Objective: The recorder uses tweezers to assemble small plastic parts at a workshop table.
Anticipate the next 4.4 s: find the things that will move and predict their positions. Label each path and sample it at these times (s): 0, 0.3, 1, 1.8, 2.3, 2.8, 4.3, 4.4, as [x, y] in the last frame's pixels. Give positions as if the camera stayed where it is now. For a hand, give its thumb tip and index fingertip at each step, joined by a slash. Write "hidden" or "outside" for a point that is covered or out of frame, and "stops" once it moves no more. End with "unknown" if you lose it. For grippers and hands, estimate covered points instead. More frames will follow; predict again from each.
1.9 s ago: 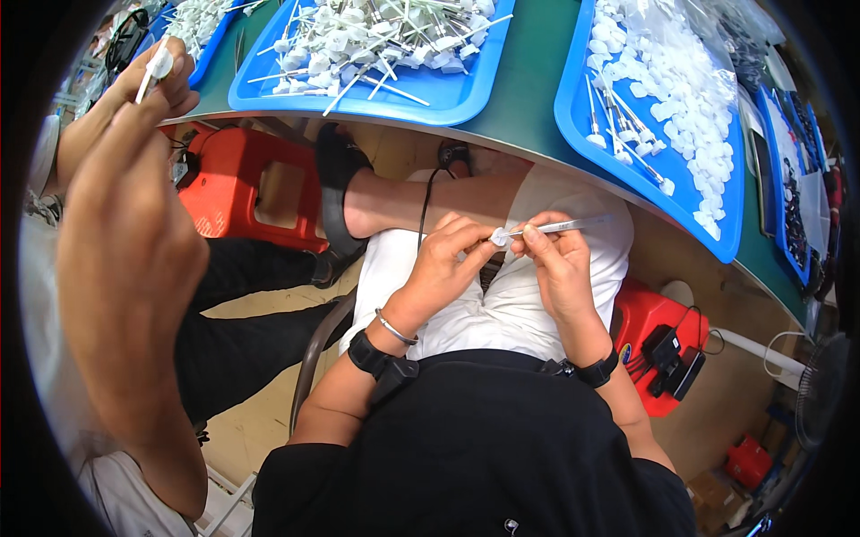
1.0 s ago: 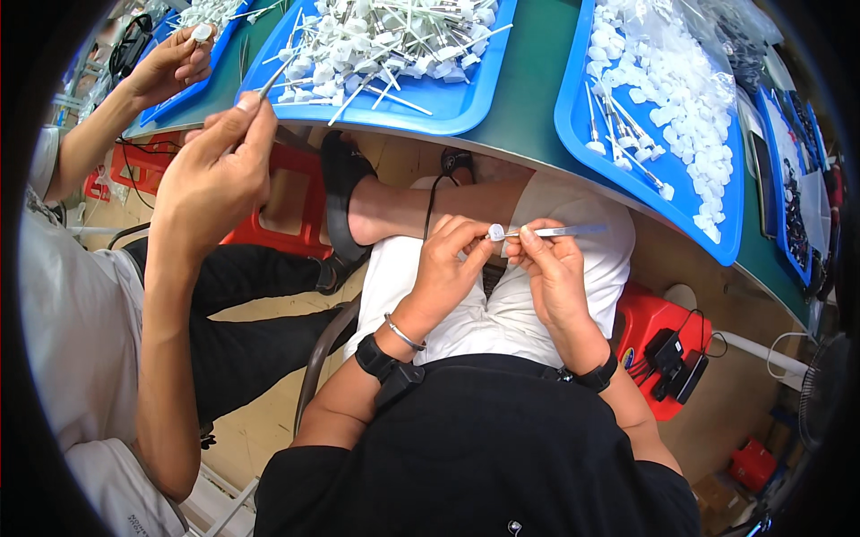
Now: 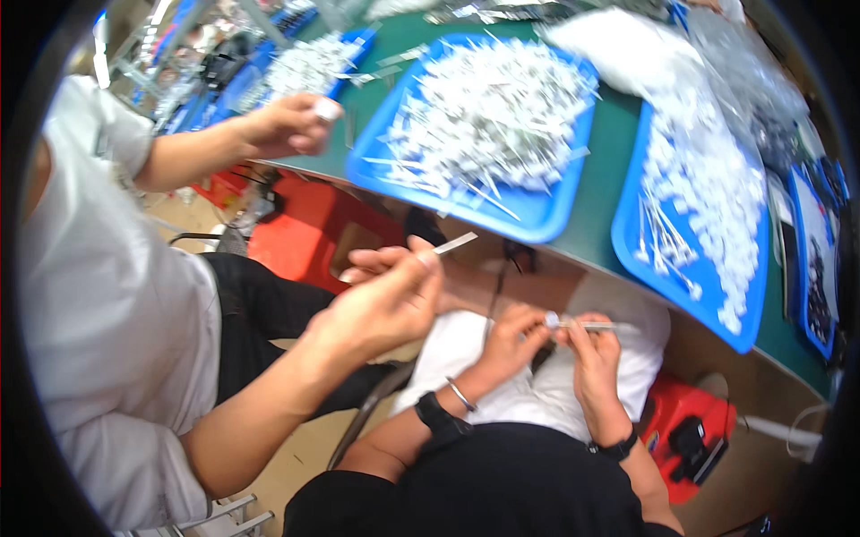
white plastic part with stem: [552, 320] [550, 316] [520, 294] [530, 306] [541, 316] stops
metal tweezers: [589, 325] [603, 329] [569, 328] [556, 326] [554, 334] hidden [555, 335] [555, 335]
left hand: [547, 328]/[548, 320] [547, 326]/[548, 316] [528, 302]/[534, 303] [535, 314]/[542, 305] [540, 322]/[550, 313] stops
right hand: [574, 325]/[577, 319] [580, 325]/[583, 316] [566, 328]/[565, 307] [561, 329]/[549, 335] [555, 340]/[546, 348] unknown

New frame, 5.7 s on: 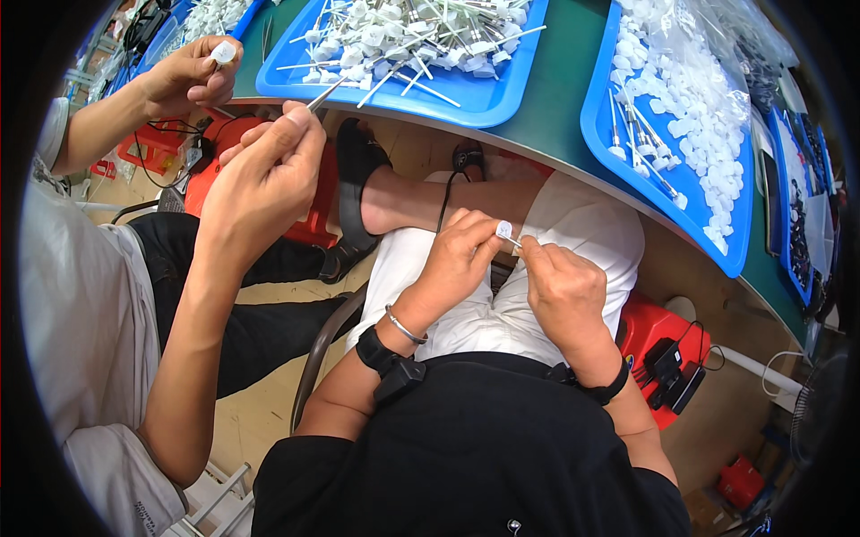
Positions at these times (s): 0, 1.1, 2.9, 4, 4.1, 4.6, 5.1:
right hand: [537, 262]/[530, 244] [517, 259]/[526, 244] [530, 262]/[535, 238] [529, 257]/[530, 233] [522, 261]/[529, 239] stops

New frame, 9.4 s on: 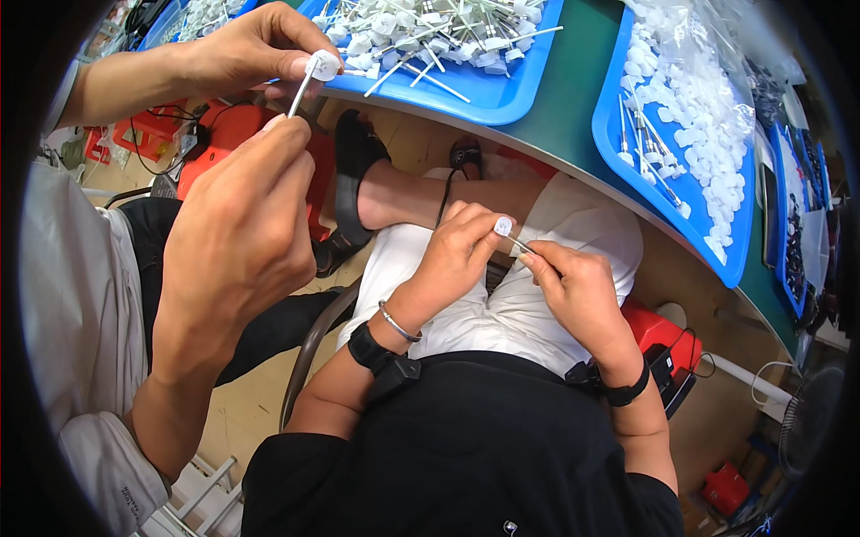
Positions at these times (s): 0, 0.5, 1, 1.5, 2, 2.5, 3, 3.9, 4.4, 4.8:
right hand: [530, 260]/[531, 250] [524, 246]/[523, 257] [527, 257]/[517, 263] [525, 253]/[521, 262] [529, 249]/[518, 263] [526, 246]/[513, 256] [525, 257]/[510, 275] stops

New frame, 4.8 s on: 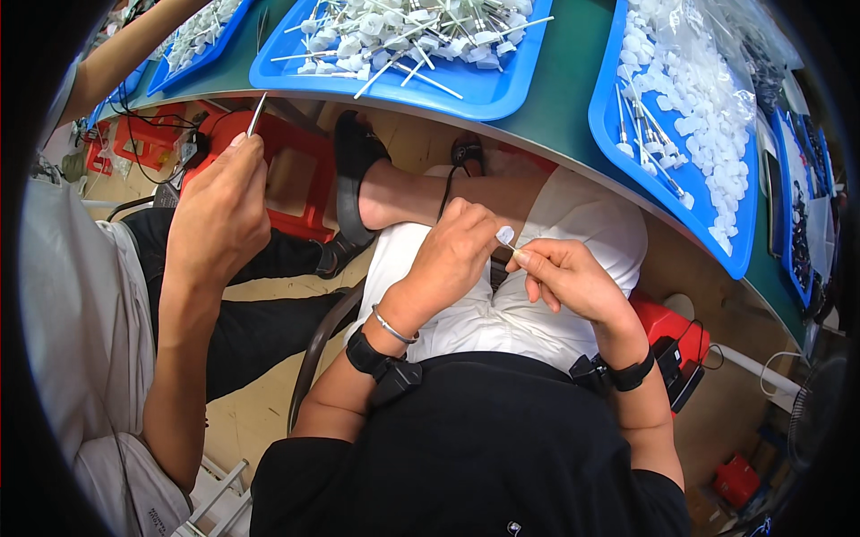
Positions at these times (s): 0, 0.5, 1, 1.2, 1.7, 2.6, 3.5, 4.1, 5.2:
right hand: [520, 254]/[513, 276] [521, 253]/[513, 275] [522, 258]/[514, 264] [522, 260]/[519, 257] [521, 259]/[524, 252] [540, 252]/[533, 229] [540, 254]/[534, 231] [529, 253]/[539, 237] [529, 254]/[533, 230]

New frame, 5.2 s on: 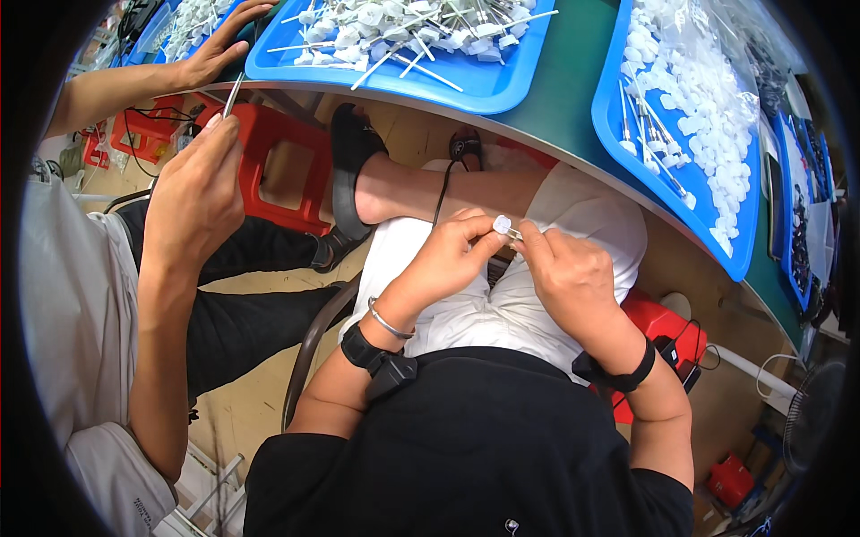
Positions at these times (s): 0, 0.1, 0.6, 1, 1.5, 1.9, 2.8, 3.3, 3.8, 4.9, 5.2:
left hand: [503, 238]/[505, 239] [499, 236]/[502, 230] [502, 238]/[508, 236] [502, 239]/[509, 242] [501, 232]/[509, 218] [503, 231]/[512, 217] [500, 230]/[508, 219] [501, 231]/[508, 219] [503, 232]/[504, 225] [505, 241]/[507, 235] [506, 244]/[510, 236]
right hand: [527, 251]/[532, 227] [522, 254]/[532, 230] [530, 254]/[533, 227] [541, 259]/[532, 225] [528, 257]/[535, 238] [529, 252]/[534, 238] [525, 256]/[527, 247] [528, 252]/[529, 241] [528, 251]/[535, 248] [532, 250]/[523, 267] [532, 254]/[533, 261]

